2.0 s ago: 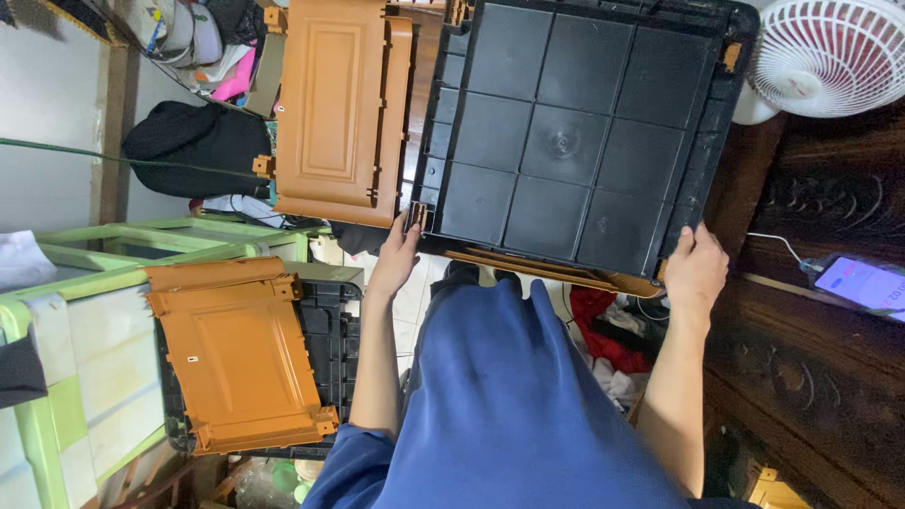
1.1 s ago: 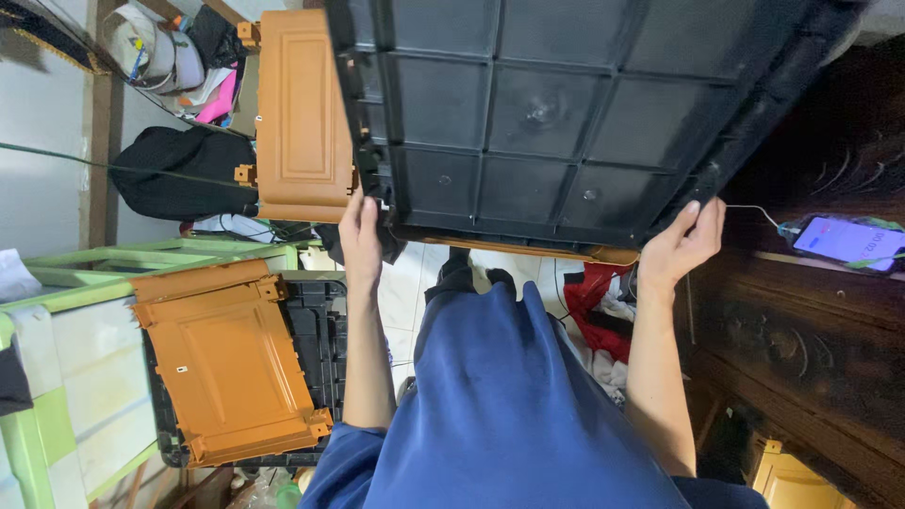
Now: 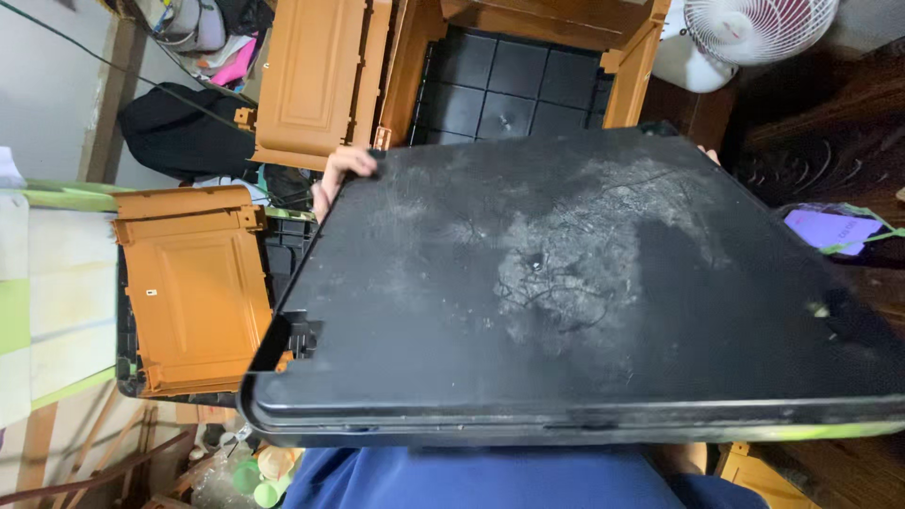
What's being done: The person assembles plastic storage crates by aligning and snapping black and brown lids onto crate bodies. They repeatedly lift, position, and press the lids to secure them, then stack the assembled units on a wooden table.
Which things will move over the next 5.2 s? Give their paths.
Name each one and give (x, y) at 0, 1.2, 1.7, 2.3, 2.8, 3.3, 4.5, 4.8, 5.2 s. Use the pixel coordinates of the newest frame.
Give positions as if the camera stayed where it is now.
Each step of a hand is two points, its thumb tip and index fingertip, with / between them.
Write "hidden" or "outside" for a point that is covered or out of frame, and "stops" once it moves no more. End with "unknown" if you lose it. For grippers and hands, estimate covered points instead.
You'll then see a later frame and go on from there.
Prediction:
black square crate lid: (544, 276) (485, 102) (507, 75) (507, 58) (507, 59) (505, 61) (519, 52) (507, 45) (501, 45)
left hand: (330, 154)/(364, 147) (363, 8)/outside (387, 11)/outside (386, 3)/outside outside (382, 8)/(386, 3) (370, 164)/(358, 144) (372, 172)/(363, 134) (374, 151)/(365, 124)
right hand: (654, 215)/(673, 180) (625, 114)/(653, 68) (632, 65)/(659, 22) (621, 49)/(646, 13) (626, 52)/(651, 15) (617, 56)/(638, 31) (545, 114)/(575, 85) (421, 171)/(427, 115) (419, 169)/(415, 134)

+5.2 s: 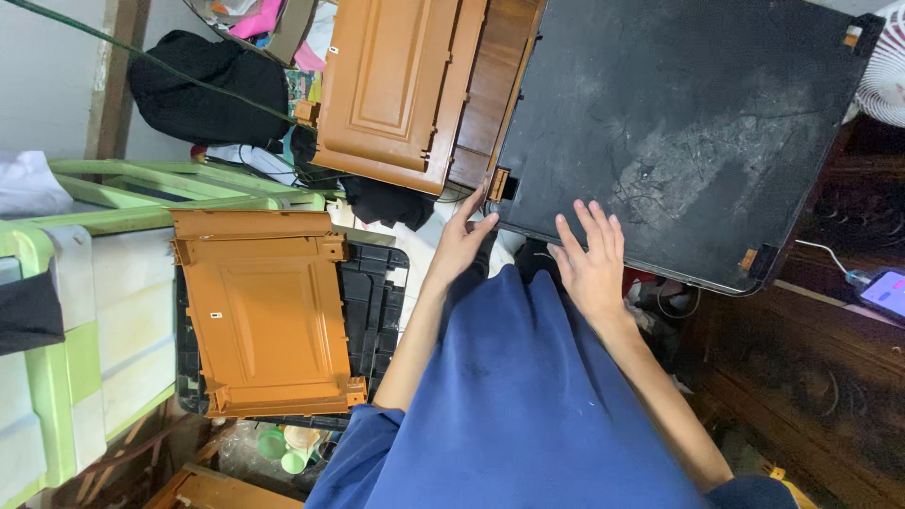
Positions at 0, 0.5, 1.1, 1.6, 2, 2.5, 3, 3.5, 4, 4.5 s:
black square crate lid: (676, 134) (674, 134) (672, 141) (673, 123) (669, 114) (660, 126) (679, 115) (673, 117) (667, 107) (665, 116)
left hand: (498, 219)/(484, 183) (500, 217)/(483, 173) (661, 283)/(698, 237) (669, 281)/(732, 233) (681, 290)/(721, 236) (719, 229)/(727, 166) (690, 151)/(678, 94) (633, 86)/(602, 26) (566, 72)/(524, 34) (535, 103)/(502, 82)
right hand: (553, 250)/(559, 219) (563, 250)/(570, 219) (764, 271)/(760, 267) (771, 258)/(763, 263) (745, 259)/(738, 271) (764, 205)/(757, 202) (773, 170)/(829, 134) (715, 101)/(768, 58) (716, 100)/(770, 56) (755, 129)/(815, 94)

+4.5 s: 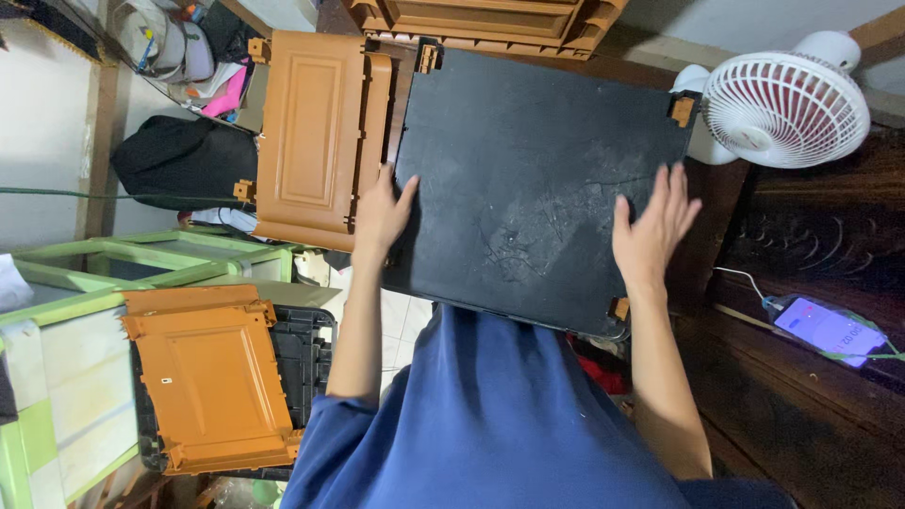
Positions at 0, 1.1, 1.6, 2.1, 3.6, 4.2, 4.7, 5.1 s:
black square crate lid: (534, 188) (534, 211) (542, 220) (521, 219) (502, 147) (494, 120) (503, 104) (504, 104)
brown crate body with black base: hidden hidden hidden (512, 344) (490, 270) (487, 244) (502, 230) (503, 225)
left hand: (415, 181)/(389, 160) (419, 308)/(388, 280) (439, 332)/(392, 282) (413, 321)/(363, 274) (392, 204)/(320, 152) (492, 189)/(398, 105) (493, 180)/(432, 107) (521, 227)/(513, 175)
right hand: (618, 198)/(665, 165) (644, 307)/(632, 292) (618, 347)/(624, 321) (622, 351)/(636, 334) (638, 236)/(666, 207) (539, 181)/(552, 142) (543, 167)/(555, 121) (546, 151)/(554, 127)

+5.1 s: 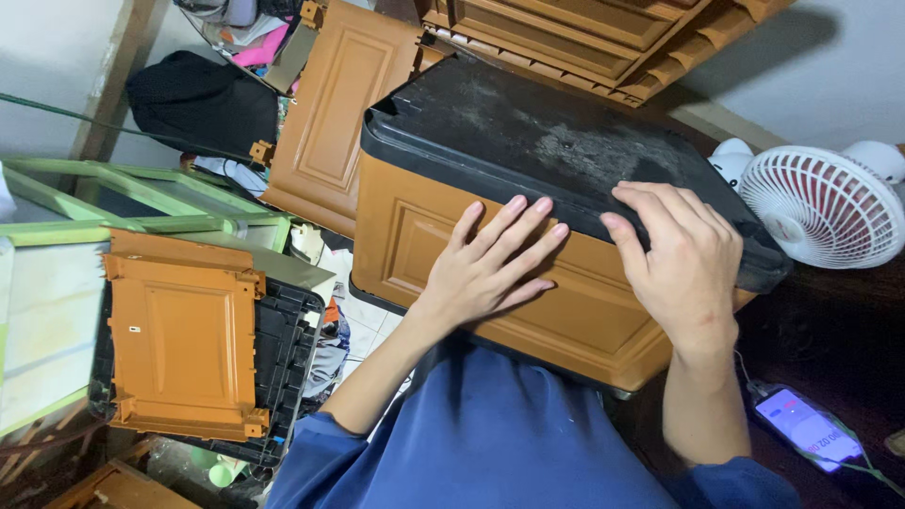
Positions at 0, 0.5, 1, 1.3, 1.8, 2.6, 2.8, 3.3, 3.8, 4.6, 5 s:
black square crate lid: (573, 156) (573, 158) (569, 154) (549, 149) (555, 151) (675, 130) (689, 126) (691, 119) (674, 106) (655, 128) (647, 133)
brown crate body with black base: (537, 276) (540, 279) (537, 275) (525, 277) (521, 281) (548, 277) (546, 280) (551, 260) (552, 223) (554, 245) (549, 259)
left hand: (552, 280)/(561, 227) (551, 281)/(560, 231) (548, 269)/(551, 220) (503, 227)/(485, 176) (431, 177)/(399, 131) (572, 194)/(561, 170) (639, 269)/(632, 191) (621, 281)/(644, 173) (651, 218)/(666, 111) (643, 241)/(660, 136) (627, 248)/(652, 156)
right hand: (605, 215)/(619, 193) (590, 220)/(611, 181) (591, 210)/(610, 173) (562, 244)/(589, 185) (547, 252)/(588, 187) (722, 274)/(769, 251) (706, 276)/(760, 246) (735, 251)/(773, 223) (569, 343)/(617, 266) (673, 266)/(813, 204) (678, 258)/(763, 196)

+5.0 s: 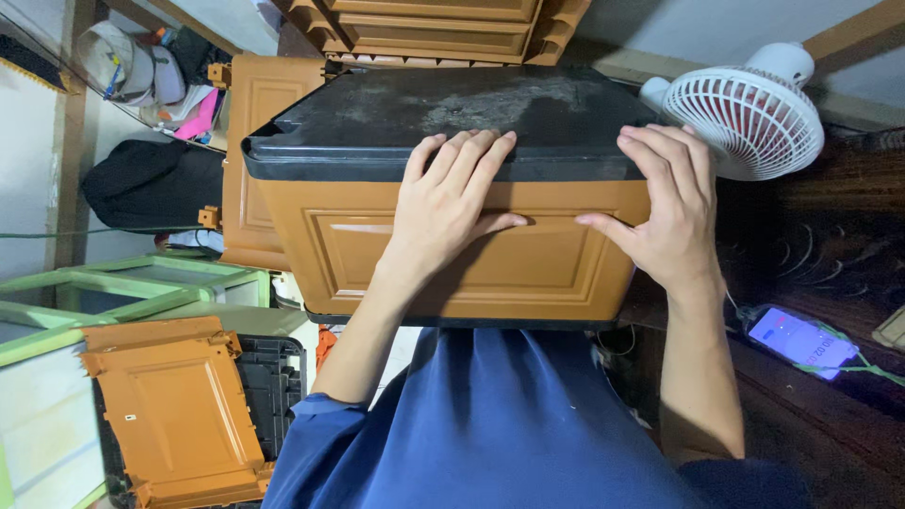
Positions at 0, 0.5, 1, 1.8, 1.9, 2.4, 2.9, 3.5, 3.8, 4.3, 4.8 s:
black square crate lid: (460, 120) (470, 128) (455, 166) (483, 205) (488, 201) (458, 184) stops
brown crate body with black base: (460, 252) (476, 261) (461, 301) hidden hidden hidden hidden (445, 275) stops
left hand: (525, 222)/(507, 132) (459, 212)/(404, 152) (250, 236)/(250, 204) (296, 300)/(304, 270) (301, 295)/(308, 266) (296, 329)/(272, 305) (379, 430)/(375, 421) (345, 444)/(349, 442) (332, 478)/(338, 471) (376, 373)/(379, 356) (456, 245)/(435, 191)
right hand: (577, 218)/(623, 139) (575, 238)/(623, 169) (602, 276)/(626, 219) (570, 343)/(572, 313) (570, 337)/(575, 310) (539, 358)/(545, 358) (457, 421)/(459, 411) (436, 447)/(447, 450) (438, 439)/(448, 442) (497, 398)/(504, 391) (544, 255)/(593, 234)

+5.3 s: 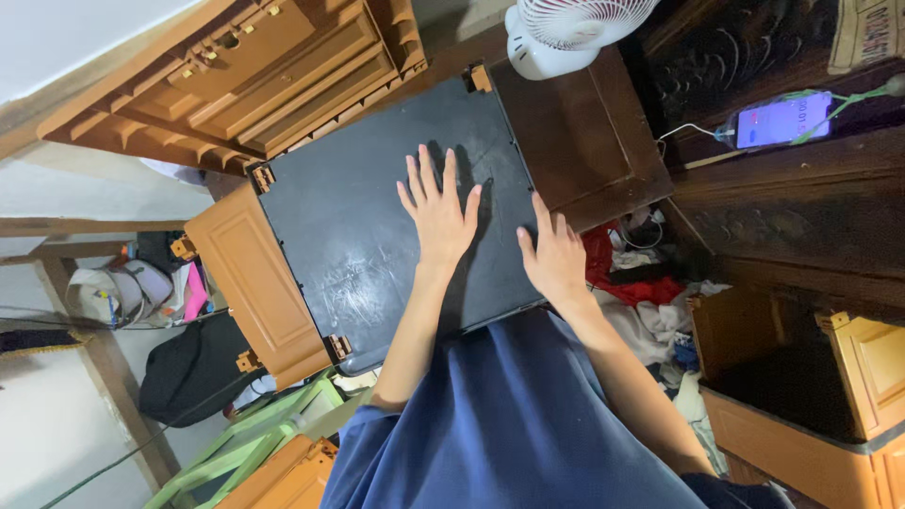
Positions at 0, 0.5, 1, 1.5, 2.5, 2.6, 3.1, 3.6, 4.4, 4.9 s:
brown plastic side panel: (290, 484) (290, 484) (290, 484) (290, 484) (290, 484) outside outside outside outside outside
left hand: (477, 188)/(447, 152) (469, 172)/(436, 138) (450, 193)/(438, 191) (419, 289)/(413, 295) outside outside outside outside outside outside
right hand: (519, 236)/(541, 192) (501, 149)/(508, 102) (506, 161)/(508, 135) (455, 254)/(433, 227) outside/(390, 508) outside outside/(292, 496) outside/(302, 495) outside (395, 480)/(377, 471)

